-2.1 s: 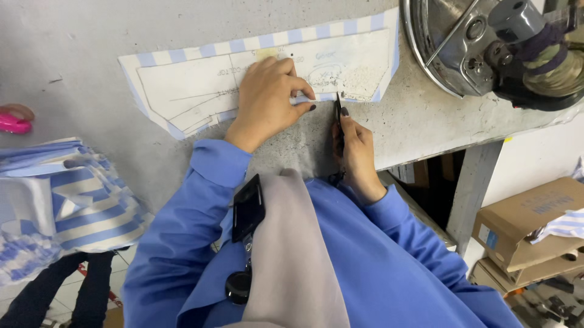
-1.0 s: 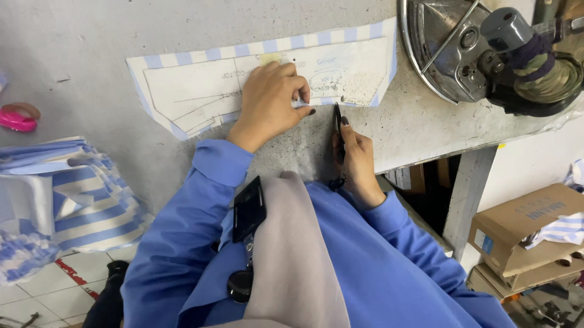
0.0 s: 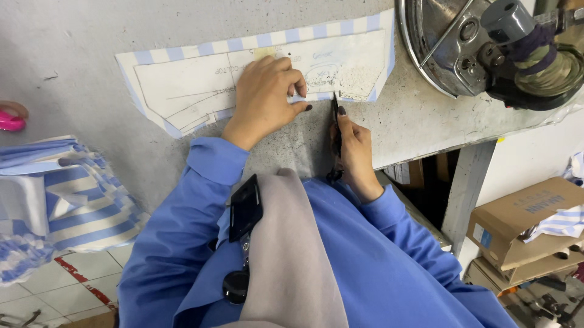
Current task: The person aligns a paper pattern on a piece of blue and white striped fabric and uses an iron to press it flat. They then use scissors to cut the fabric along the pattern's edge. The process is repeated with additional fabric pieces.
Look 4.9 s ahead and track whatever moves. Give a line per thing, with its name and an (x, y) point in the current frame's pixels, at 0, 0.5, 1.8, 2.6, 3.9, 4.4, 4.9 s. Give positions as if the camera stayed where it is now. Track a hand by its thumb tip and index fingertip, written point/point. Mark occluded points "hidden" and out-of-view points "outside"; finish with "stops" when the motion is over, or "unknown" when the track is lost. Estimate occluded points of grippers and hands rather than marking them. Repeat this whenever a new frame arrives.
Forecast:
black thread snips: (336, 126) (337, 128) (325, 164) stops
steel steam iron: (487, 50) (487, 50) (487, 50) (398, 116) (409, 133) (349, 105) (347, 97)
blue and white striped fabric piece: (257, 42) (258, 43) (255, 43) (251, 47) (248, 51) stops
left hand: (311, 114)/(302, 102) (311, 114)/(302, 102) (308, 96)/(302, 94) (306, 93)/(296, 91) (270, 102)/(270, 107) (255, 96)/(250, 95) (246, 114)/(241, 118)
right hand: (342, 114)/(336, 146) (345, 123)/(338, 150) (341, 129)/(342, 100) (380, 169)/(384, 133) (393, 160)/(411, 139) (323, 149)/(348, 122) (326, 136)/(353, 110)

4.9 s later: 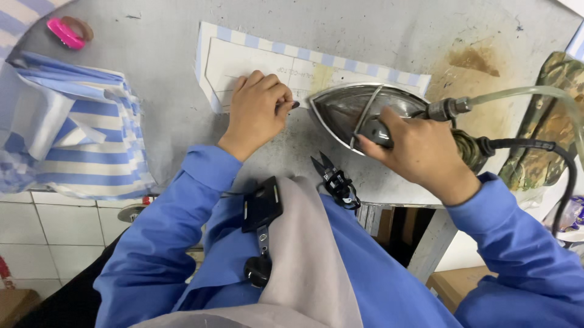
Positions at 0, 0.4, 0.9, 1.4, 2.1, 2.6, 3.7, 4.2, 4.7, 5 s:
white paper pattern: (308, 82) (316, 85) (302, 75) (303, 74) (298, 70) (310, 69) (307, 80) (307, 74) (347, 25) (365, 51)
steel steam iron: (388, 123) (405, 142) (359, 121) (383, 124) (357, 114) (342, 118) (440, 112) (503, 101) stops
blue and white striped fabric piece: (314, 57) (312, 59) (301, 59) (303, 57) (300, 58) (303, 59) (308, 55) (325, 53) (312, 73) (309, 73)
left hand: (291, 109)/(287, 110) (290, 107)/(284, 107) (269, 117)/(258, 102) (263, 102)/(261, 109) (254, 108)/(249, 109) (244, 104)/(242, 101) (264, 104)/(239, 78) (226, 103)/(228, 88) (227, 116)/(223, 89) (226, 116)/(223, 91)
right hand: (362, 149)/(390, 135) (387, 178)/(400, 158) (330, 147)/(353, 122) (364, 138)/(384, 122) (320, 136)/(348, 123) (305, 146)/(321, 120) (430, 123)/(449, 117) (353, 89)/(355, 66) (375, 57)/(387, 55) (399, 80)/(380, 58)

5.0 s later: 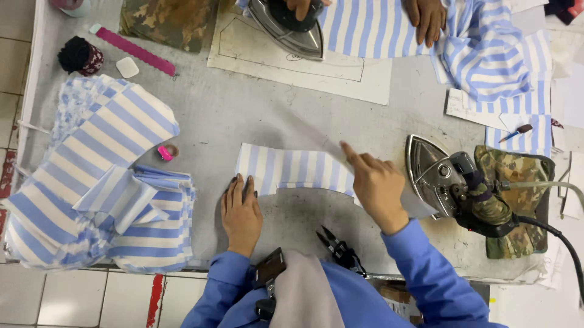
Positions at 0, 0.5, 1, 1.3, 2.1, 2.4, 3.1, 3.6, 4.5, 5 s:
white paper pattern: (342, 155) (302, 236) stops
blue and white striped fabric piece: (119, 196) (119, 196) (111, 200) (88, 200) (238, 201) (289, 202) (310, 222) (335, 210) (293, 183) (316, 201)
left hand: (253, 200)/(253, 184) (152, 194)/(152, 183) (112, 182)/(99, 177) (72, 200)/(73, 201) (202, 194)/(239, 169) (236, 198)/(248, 189) (278, 196)/(303, 200) (301, 254)/(307, 238) (241, 164)/(245, 160) (248, 169)/(287, 161)
right hand: (357, 163)/(344, 153) (304, 236)/(295, 218) (247, 219)/(241, 210) (223, 220)/(212, 212) (273, 239)/(271, 198) (345, 217)/(337, 207) (335, 262)/(327, 252) (385, 190)/(365, 186) (344, 239)/(354, 247) (330, 198)/(321, 189)

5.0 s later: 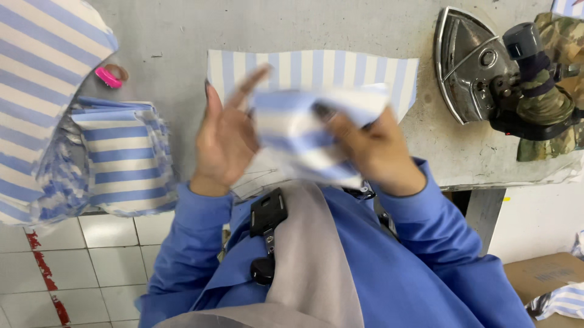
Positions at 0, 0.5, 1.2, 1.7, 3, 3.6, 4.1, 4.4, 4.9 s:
blue and white striped fabric piece: (312, 71) (312, 71) (309, 79) (225, 162) hidden hidden hidden hidden hidden
blue and white striped fabric piece: (315, 128) (332, 97) (306, 81) (211, 169) outside hidden hidden hidden hidden
blue and white striped fabric piece: hidden hidden hidden hidden hidden outside outside outside (121, 117)
left hand: (209, 93)/(267, 73) (241, 107)/(243, 105) (222, 104)/(219, 86) (224, 204)/(189, 165) outside (25, 121)/outside outside outside outside/(13, 226)
right hand: (333, 122)/(321, 110) (433, 100)/(433, 92) (311, 86)/(318, 47) (244, 179)/(251, 168) (99, 93)/(90, 75) outside outside (231, 38)/(226, 4) (46, 263)/(11, 224)

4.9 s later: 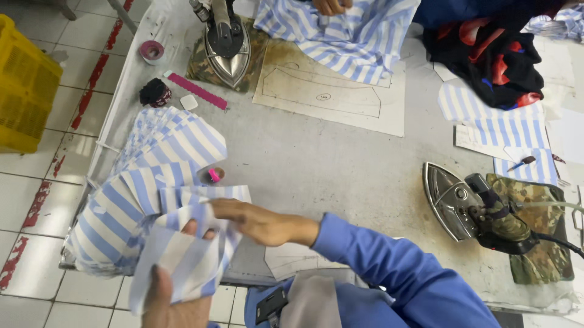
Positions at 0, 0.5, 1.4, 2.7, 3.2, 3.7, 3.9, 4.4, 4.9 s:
white paper pattern: (306, 259) (306, 259) (306, 259) (306, 259) (335, 253) (349, 219) (340, 194) stops
blue and white striped fabric piece: (205, 199) (190, 216) stops
blue and white striped fabric piece: (182, 255) (303, 205) (331, 199) (336, 199) (337, 184) stops
left hand: (159, 275)/(175, 230) (264, 200)/(264, 185) (265, 184)/(267, 183) (279, 199)/(280, 181) (269, 244)/(258, 238) (281, 218)/(276, 224) (279, 187)/(273, 198) (277, 190)/(270, 201) (276, 192)/(270, 200)
right hand: (239, 228)/(198, 219) (396, 230)/(392, 223) (405, 213)/(406, 212) (393, 214)/(412, 200) (407, 254)/(422, 247) (412, 234)/(422, 231) (396, 208)/(402, 208) (391, 208)/(399, 206) (393, 210)/(399, 213)

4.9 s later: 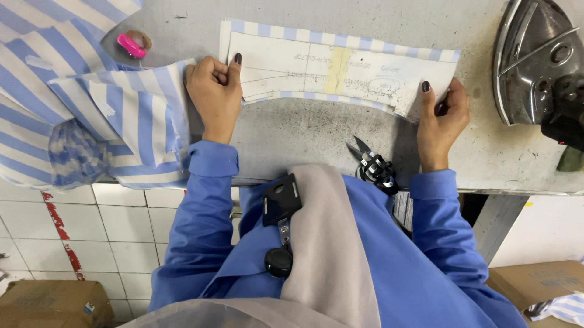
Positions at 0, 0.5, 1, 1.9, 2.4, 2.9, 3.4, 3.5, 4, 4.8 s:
right hand: (428, 88)/(437, 90) (438, 92)/(449, 97) (443, 94)/(453, 101) (439, 95)/(450, 103) (434, 94)/(445, 101) (437, 95)/(446, 102) (441, 96)/(450, 104) (439, 96)/(451, 103) (435, 98)/(447, 104) (428, 103)/(443, 100)

